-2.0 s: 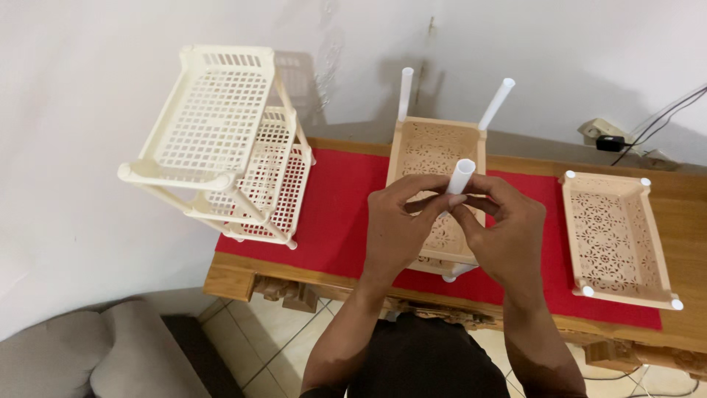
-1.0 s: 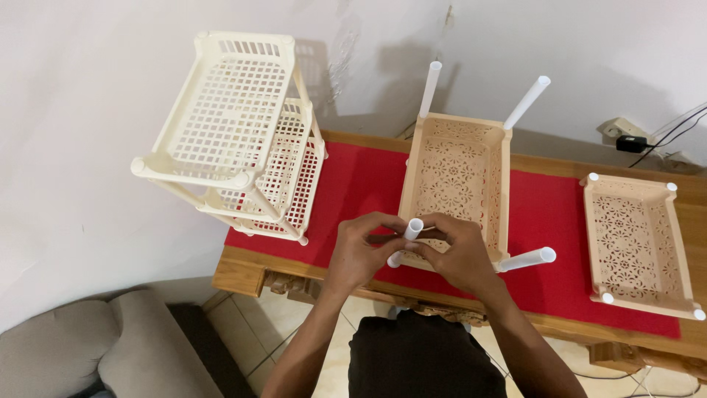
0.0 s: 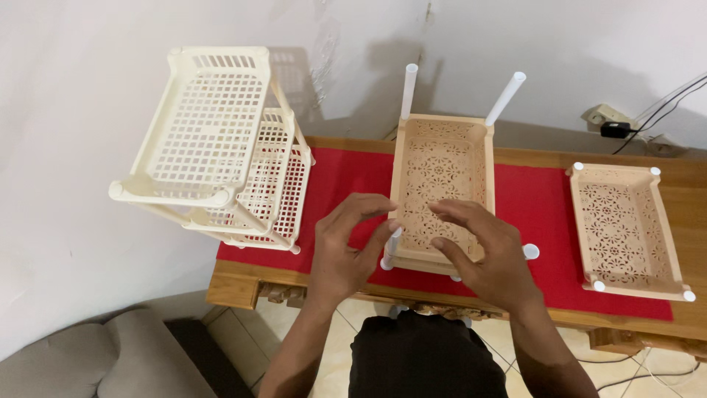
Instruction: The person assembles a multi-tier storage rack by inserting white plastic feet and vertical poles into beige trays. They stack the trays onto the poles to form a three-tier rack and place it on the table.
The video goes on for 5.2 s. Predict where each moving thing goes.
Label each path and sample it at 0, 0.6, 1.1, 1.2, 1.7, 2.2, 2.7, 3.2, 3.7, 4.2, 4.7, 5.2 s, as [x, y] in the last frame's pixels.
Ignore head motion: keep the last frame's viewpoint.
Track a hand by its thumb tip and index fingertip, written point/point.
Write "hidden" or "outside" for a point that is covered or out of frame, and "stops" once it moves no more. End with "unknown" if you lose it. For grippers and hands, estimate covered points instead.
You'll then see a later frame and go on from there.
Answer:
beige tray with white corner caps: [624, 230] [624, 230] [624, 230] [624, 230] [624, 230] [618, 231] outside [665, 148] [478, 144] [445, 156] stops
left hand: [396, 224]/[390, 205] [621, 228]/[613, 204] outside outside/[694, 207] [592, 224]/[580, 213] [577, 229]/[575, 217] [666, 166]/[666, 155] [587, 125]/[584, 111] [409, 124]/[407, 110] [381, 142]/[382, 125] [380, 147]/[379, 128] [377, 146]/[375, 129]
right hand: [430, 243]/[433, 208] [620, 225]/[635, 191] outside outside [682, 231]/[686, 218] [658, 235]/[660, 227] outside outside [556, 137]/[557, 117] [514, 149]/[521, 134] [515, 149]/[521, 132] [511, 146]/[515, 130]

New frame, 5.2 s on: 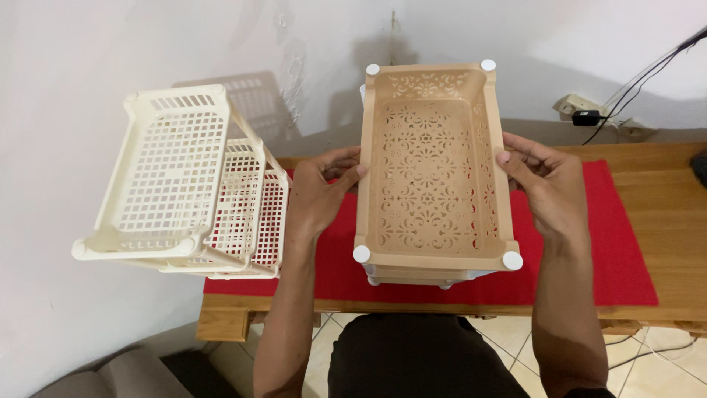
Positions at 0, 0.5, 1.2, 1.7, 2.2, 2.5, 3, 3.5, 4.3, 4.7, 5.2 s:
beige tray with white corner caps: [432, 170] [434, 167] [437, 168] [434, 166] [434, 175] [434, 177] [432, 178] [429, 181] [429, 186] [431, 184] [432, 193]
beige tiered rack with white poles: [415, 276] [415, 276] [415, 276] hidden hidden hidden hidden hidden hidden hidden [423, 217]
left hand: [364, 168]/[360, 150] [367, 168]/[362, 147] [370, 170]/[362, 146] [368, 168]/[362, 145] [373, 100]/[366, 69] [376, 91]/[374, 70] [376, 93]/[374, 79] [369, 99]/[371, 86] [366, 100]/[366, 84] [373, 95]/[372, 63] [365, 199]/[366, 184]
right hand: [500, 156]/[502, 138] [523, 172]/[515, 153] [488, 282]/[504, 199] [501, 288]/[487, 229] [476, 108]/[489, 71] [477, 97]/[483, 74] [476, 94]/[474, 81] [471, 96]/[472, 82] [467, 105]/[478, 78] [469, 103]/[486, 62] [481, 210]/[481, 197]

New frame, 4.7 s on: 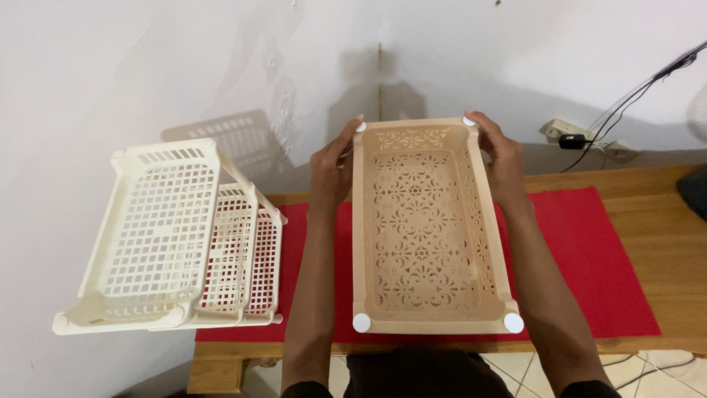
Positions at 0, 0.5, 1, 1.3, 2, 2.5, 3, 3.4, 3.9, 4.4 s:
white plastic pole: hidden hidden hidden hidden hidden hidden [569, 303] [593, 308] [601, 311] [599, 294]
beige tray with white corner caps: [424, 227] [425, 228] [429, 218] [446, 215] [507, 210] [583, 204] [669, 201] [704, 205] outside outside
beige tiered rack with white poles: hidden [417, 253] [420, 251] [433, 247] [488, 244] [544, 241] [562, 248] [575, 246] [583, 247] [588, 240]
left hand: [361, 143]/[359, 114] [358, 242]/[359, 225] [367, 247]/[371, 234] [381, 241]/[383, 228] [438, 237]/[437, 221] [497, 230]/[489, 213] [558, 229]/[546, 210] [577, 231]/[566, 216] [585, 233]/[575, 217] [583, 222]/[577, 211]
right hand: [457, 148]/[471, 110] [475, 246]/[474, 230] [479, 232]/[475, 216] [493, 227]/[488, 212] [562, 217]/[554, 204] [621, 219]/[612, 209] [685, 219]/[674, 211] [699, 224]/[688, 218] [705, 226]/[693, 222] [706, 214]/[695, 210]

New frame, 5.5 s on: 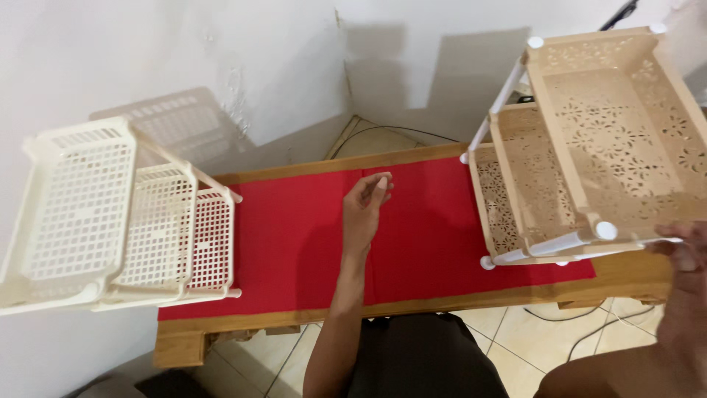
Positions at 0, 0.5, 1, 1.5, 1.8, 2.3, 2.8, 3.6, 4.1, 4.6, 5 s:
left hand: [383, 181]/[388, 175] [290, 209]/[295, 201] [289, 216]/[291, 206] [315, 243]/[312, 229] [318, 251]/[314, 237] [318, 252]/[314, 237] [317, 251]/[313, 236] [319, 244]/[315, 228] [316, 244]/[311, 228] [322, 257]/[319, 242] [323, 258]/[319, 243]
right hand: [688, 249]/[677, 237] [392, 203]/[393, 184] [373, 213]/[375, 192] [371, 241]/[375, 214] [377, 249]/[382, 224] [381, 245]/[387, 218] [385, 244]/[390, 214] [388, 239]/[393, 209] [379, 242]/[383, 211] [376, 257]/[381, 227] [380, 257]/[384, 228]

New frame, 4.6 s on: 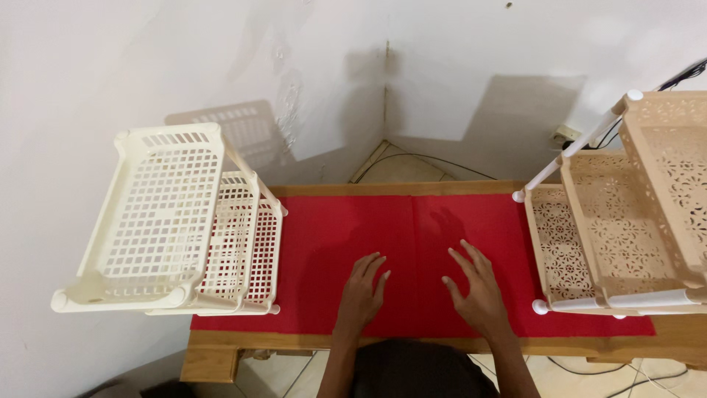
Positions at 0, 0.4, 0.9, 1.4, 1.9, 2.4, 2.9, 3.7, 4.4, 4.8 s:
left hand: [387, 273]/[383, 258] [386, 274]/[381, 258] [388, 273]/[384, 257] [393, 265]/[389, 249] [395, 257]/[392, 239] [396, 260]/[394, 243] [393, 264]/[390, 246] [346, 278]/[339, 260] [226, 319]/[224, 302] [65, 308]/[75, 295]
right hand: [443, 280]/[451, 249] [446, 280]/[452, 251] [444, 278]/[451, 249] [452, 269]/[460, 237] [458, 261]/[467, 229] [459, 266]/[467, 235] [455, 270]/[462, 239] [414, 263]/[416, 232] [279, 235]/[271, 201] [227, 210]/[231, 175]

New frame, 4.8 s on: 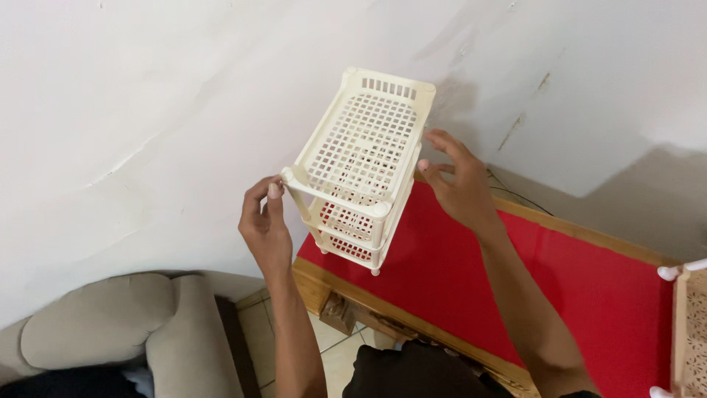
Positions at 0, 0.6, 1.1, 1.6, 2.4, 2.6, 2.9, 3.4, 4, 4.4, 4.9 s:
cream three-tier lattice rack: [360, 164] [358, 163] [358, 165] [359, 166] [365, 168] [374, 171] [374, 173] [375, 177] [448, 202] [545, 244] [582, 258]
left hand: [274, 187]/[278, 181] [282, 180]/[288, 177] [283, 182]/[293, 177] [284, 186]/[294, 180] [293, 191]/[304, 190] [310, 197]/[316, 198] [304, 204]/[311, 203] [340, 193]/[346, 194] [409, 206]/[413, 194] [481, 234]/[486, 219] [509, 247]/[510, 234]
right hand: [419, 161]/[428, 134] [405, 161]/[416, 138] [394, 164]/[402, 140] [395, 165]/[404, 141] [403, 173]/[414, 151] [418, 176]/[427, 155] [425, 180]/[433, 158] [402, 205]/[405, 189] [468, 236]/[473, 221] [563, 278]/[572, 260] [610, 290]/[625, 267]

